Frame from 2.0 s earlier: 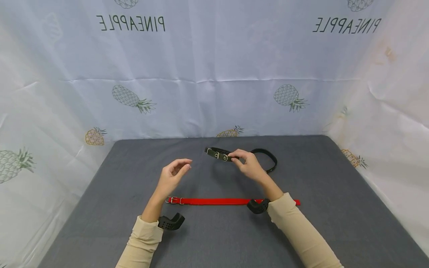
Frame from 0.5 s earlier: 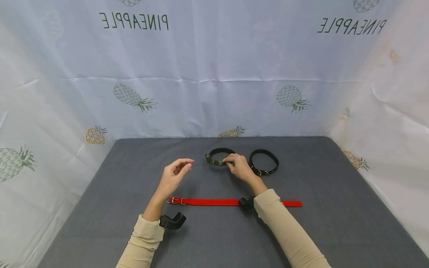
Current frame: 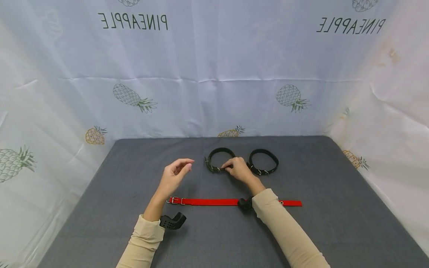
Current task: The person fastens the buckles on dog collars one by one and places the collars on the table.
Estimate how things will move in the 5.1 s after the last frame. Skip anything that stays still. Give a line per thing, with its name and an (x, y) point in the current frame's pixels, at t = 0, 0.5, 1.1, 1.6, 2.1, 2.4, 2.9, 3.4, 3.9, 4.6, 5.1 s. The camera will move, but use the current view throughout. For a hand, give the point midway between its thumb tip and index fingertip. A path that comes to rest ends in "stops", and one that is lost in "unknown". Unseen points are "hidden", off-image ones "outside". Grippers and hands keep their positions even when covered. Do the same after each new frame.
red dog collar: (234, 203) (234, 203) (234, 203) (234, 203) (234, 203) (234, 203) (234, 203) (234, 202) (234, 201) (234, 189) (235, 172)
left hand: (191, 165) (191, 165) (192, 165) (183, 170) (174, 181) (171, 189) (175, 197) (177, 205) (177, 203) (175, 186) (173, 174)
right hand: (223, 170) (223, 171) (229, 166) (249, 173) (273, 184) (286, 192) (291, 201) (291, 207) (291, 206) (294, 191) (296, 176)

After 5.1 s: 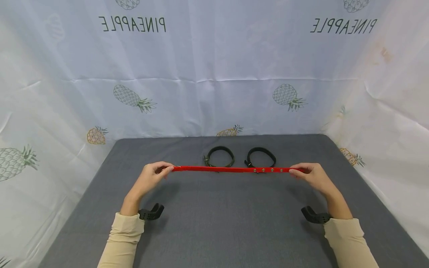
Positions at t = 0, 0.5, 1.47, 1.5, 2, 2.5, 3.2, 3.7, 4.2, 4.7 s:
red dog collar: (232, 170) (234, 160) (229, 170) (229, 170) (226, 178) (225, 183) (226, 179) (228, 173) stops
left hand: (172, 172) (179, 164) (203, 155) (203, 155) (206, 154) (211, 154) (215, 157) (218, 159) (220, 162) (221, 165)
right hand: (292, 173) (291, 158) (256, 156) (255, 156) (245, 155) (240, 155) (232, 163) (233, 163) (233, 165) (231, 166)

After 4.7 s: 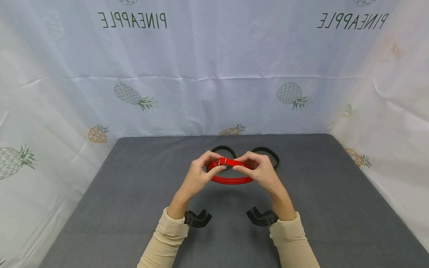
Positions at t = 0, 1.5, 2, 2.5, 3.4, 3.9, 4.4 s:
right hand: (234, 167) (231, 163) (230, 164) (227, 164) stops

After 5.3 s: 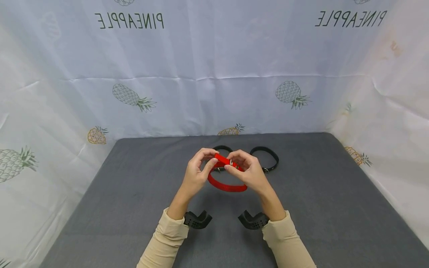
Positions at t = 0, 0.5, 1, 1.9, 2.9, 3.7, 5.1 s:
left hand: (218, 159) (216, 157) (207, 152) (225, 164) stops
right hand: (225, 165) (225, 165) (227, 164) (227, 163) (227, 160) (228, 160) (234, 157)

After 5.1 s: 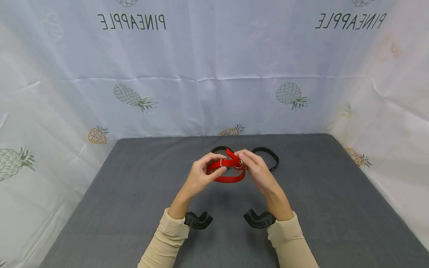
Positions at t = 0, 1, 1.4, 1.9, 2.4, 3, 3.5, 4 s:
left hand: (226, 166) (227, 168) (228, 167) (226, 165) (224, 166) (219, 159) (212, 157) (210, 159)
right hand: (235, 158) (235, 166) (235, 168) (233, 164) (233, 169) (236, 164) (239, 169) (237, 169)

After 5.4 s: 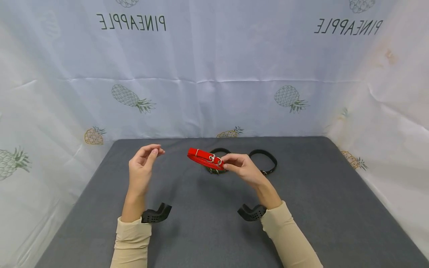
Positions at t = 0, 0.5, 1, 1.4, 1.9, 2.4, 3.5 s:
red dog collar: (206, 159) (195, 157) (189, 156) (186, 159) (184, 160) stops
left hand: (157, 149) (152, 149) (149, 148) (147, 148) (148, 148) (150, 148) (155, 149)
right hand: (220, 166) (208, 165) (196, 166) (192, 168) (188, 168) (185, 169) (182, 171)

